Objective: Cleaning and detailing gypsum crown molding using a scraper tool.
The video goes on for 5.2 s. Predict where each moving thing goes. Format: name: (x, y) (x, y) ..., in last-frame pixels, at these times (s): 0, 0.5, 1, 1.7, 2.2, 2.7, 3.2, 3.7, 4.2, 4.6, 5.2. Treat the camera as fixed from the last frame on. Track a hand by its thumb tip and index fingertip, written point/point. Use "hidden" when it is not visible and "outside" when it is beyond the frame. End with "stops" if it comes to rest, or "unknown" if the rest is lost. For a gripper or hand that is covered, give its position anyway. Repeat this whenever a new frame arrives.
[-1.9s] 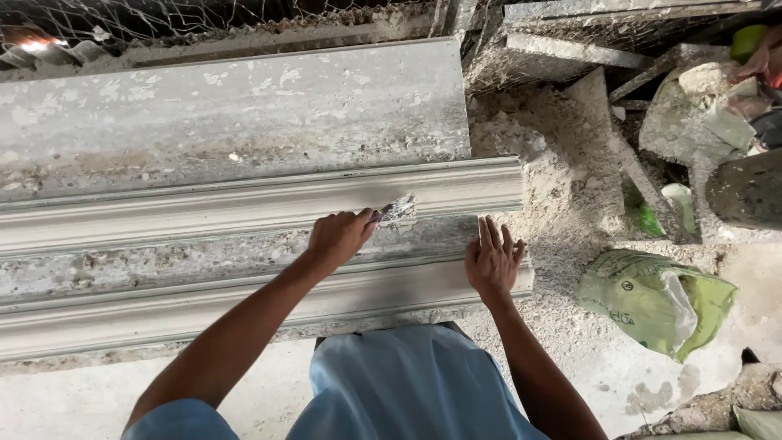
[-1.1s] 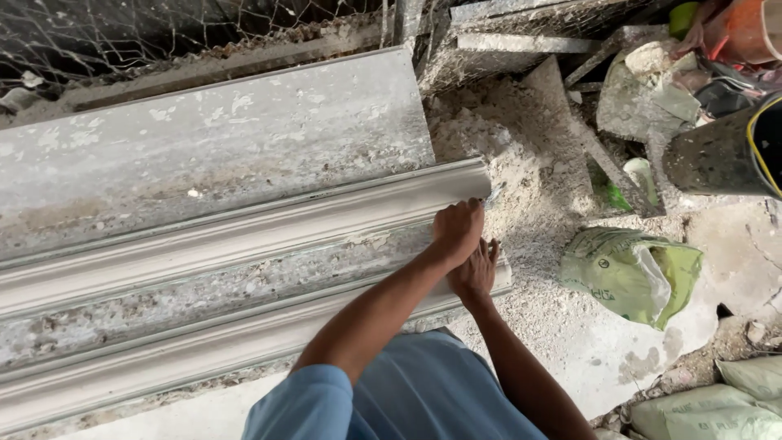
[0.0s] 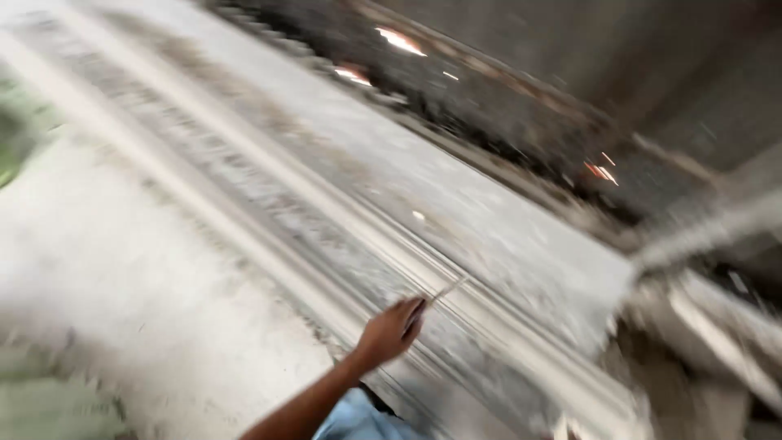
metal scraper with purple and yellow handle: (431, 302) (224, 331) outside (44, 325) (7, 272) outside outside (7, 78) outside outside outside
left hand: (418, 322)/(419, 298) (226, 361)/(221, 347) outside (57, 303)/(61, 308) (5, 254)/(4, 259) outside outside (5, 79)/(14, 86) outside outside outside

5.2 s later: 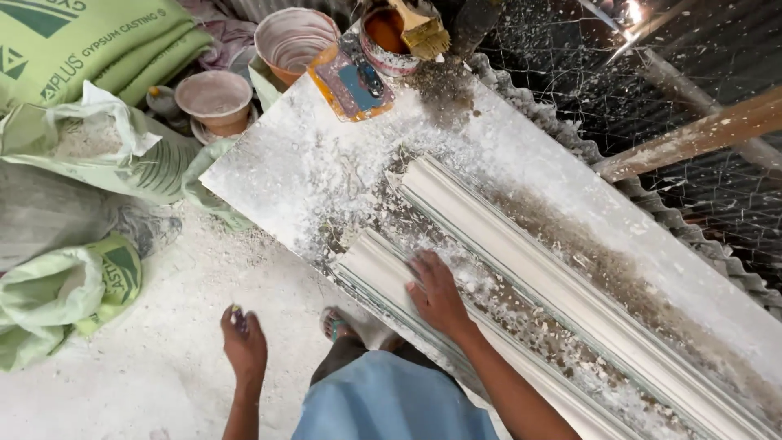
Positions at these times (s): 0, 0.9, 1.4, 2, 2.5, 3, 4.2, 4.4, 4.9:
metal scraper with purple and yellow handle: (238, 321) (378, 185) (375, 180) (381, 177) (396, 157) (396, 148) (372, 152) (388, 155) (390, 150)
left hand: (252, 315)/(234, 306) (369, 200)/(369, 192) (368, 195)/(368, 182) (373, 190)/(372, 180) (387, 174)/(385, 174) (383, 163)/(384, 160) (366, 161)/(367, 152) (379, 167)/(382, 157) (386, 156)/(383, 153)
right hand: (410, 284)/(412, 258) (405, 157)/(408, 159) (406, 152)/(409, 164) (430, 160)/(436, 155) (434, 161)/(432, 148) (434, 161)/(433, 146) stops

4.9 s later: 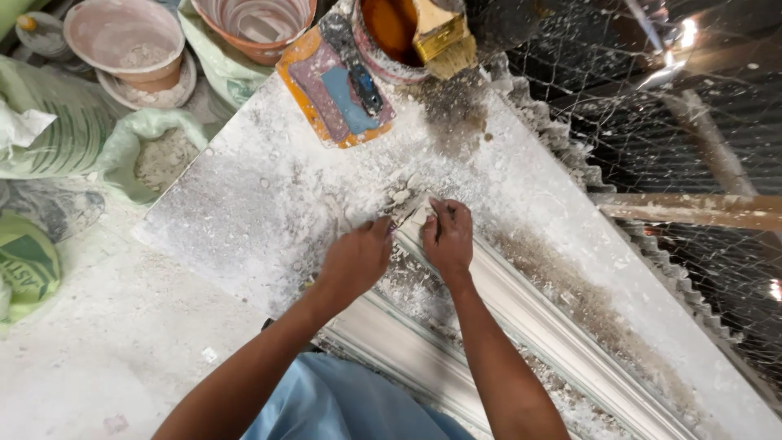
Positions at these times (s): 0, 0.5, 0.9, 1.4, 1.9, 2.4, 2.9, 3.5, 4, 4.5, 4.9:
metal scraper with purple and yellow handle: (395, 225) (370, 240) (380, 242) (393, 219) (340, 246) (346, 248) (383, 215) (185, 178) (202, 236) (187, 234) (179, 216)
left hand: (392, 237)/(385, 225) (370, 253)/(365, 236) (375, 255)/(371, 237) (392, 231)/(390, 228) (335, 278)/(344, 247) (333, 268)/(352, 248) (365, 241)/(378, 222) (197, 200)/(190, 176) (197, 250)/(187, 228) (200, 242)/(199, 238) (205, 217)/(213, 222)
right hand: (434, 220)/(434, 203) (434, 218)/(432, 201) (433, 217)/(435, 204) (434, 216)/(437, 206) (435, 217)/(438, 207) (433, 217)/(436, 208) (431, 218)/(434, 208) (442, 232)/(448, 218) (432, 264)/(440, 249) (413, 312)/(418, 297) (400, 316)/(400, 303)

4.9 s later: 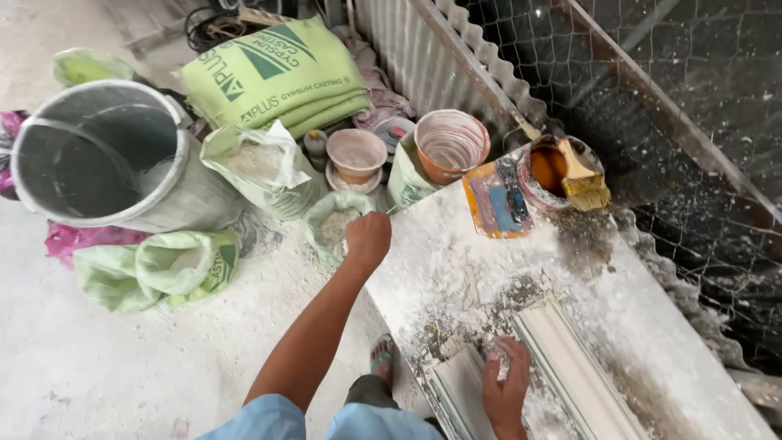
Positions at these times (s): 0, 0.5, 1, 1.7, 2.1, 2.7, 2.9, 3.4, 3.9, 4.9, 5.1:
metal scraper with purple and yellow handle: (367, 220) (353, 295) (398, 363) outside outside outside outside (492, 405) (502, 414) outside (497, 393)
left hand: (381, 227)/(381, 234) (362, 307)/(347, 291) (392, 378)/(384, 370) outside outside (480, 438)/(494, 412) outside (461, 385)/(476, 372) (470, 399)/(482, 383) (478, 429)/(469, 393) (478, 429)/(476, 395)
right hand: (494, 360)/(498, 348) (518, 400)/(520, 389) outside outside outside outside outside (499, 431)/(501, 406) (509, 439)/(507, 414) outside (505, 416)/(497, 403)

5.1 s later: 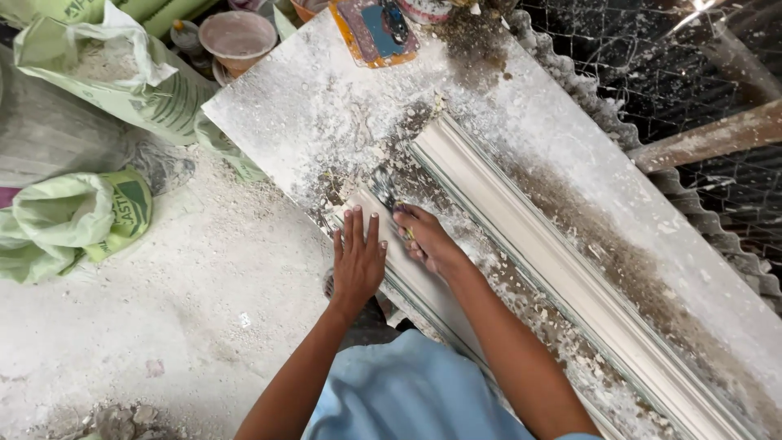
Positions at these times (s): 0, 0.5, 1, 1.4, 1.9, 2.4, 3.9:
metal scraper with purple and yellow handle: (393, 208) (409, 224) (434, 244) (436, 246) (429, 234) (438, 247) (409, 188)
left hand: (383, 244)/(373, 215) (380, 246)/(372, 216) (379, 245)/(372, 217) (381, 245)/(374, 218) (383, 245)/(378, 218) (382, 245)/(376, 217) (401, 195)/(409, 189)
right hand: (403, 223)/(399, 219) (409, 233)/(405, 232) (435, 244)/(427, 239) (440, 249)/(434, 242) (429, 239)/(428, 233) (440, 251)/(437, 245) (527, 371)/(538, 398)

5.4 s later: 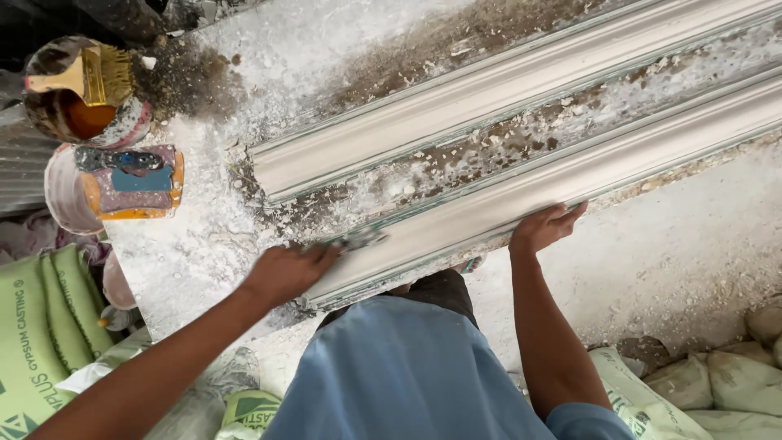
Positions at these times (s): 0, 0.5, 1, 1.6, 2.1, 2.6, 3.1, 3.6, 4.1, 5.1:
metal scraper with purple and yellow handle: (338, 247) (411, 225) (544, 179) (311, 249) (482, 180) (451, 190) (518, 166) (632, 140) (465, 181) (568, 141)
left hand: (313, 261)/(343, 240) (397, 241)/(405, 228) (522, 199)/(517, 197) (307, 256)/(311, 243) (475, 188)/(466, 188) (448, 194)/(443, 186) (499, 176)/(513, 162) (613, 153)/(615, 148) (466, 191)/(463, 177) (569, 148)/(553, 145)
right hand: (568, 204)/(587, 203) (563, 208)/(583, 205) (568, 210)/(591, 207) (570, 209)/(590, 205) (565, 216)/(597, 213) (674, 231)/(696, 229) (716, 136)/(736, 131) (724, 147)/(742, 139) (724, 149)/(744, 136) (735, 145)/(755, 134)

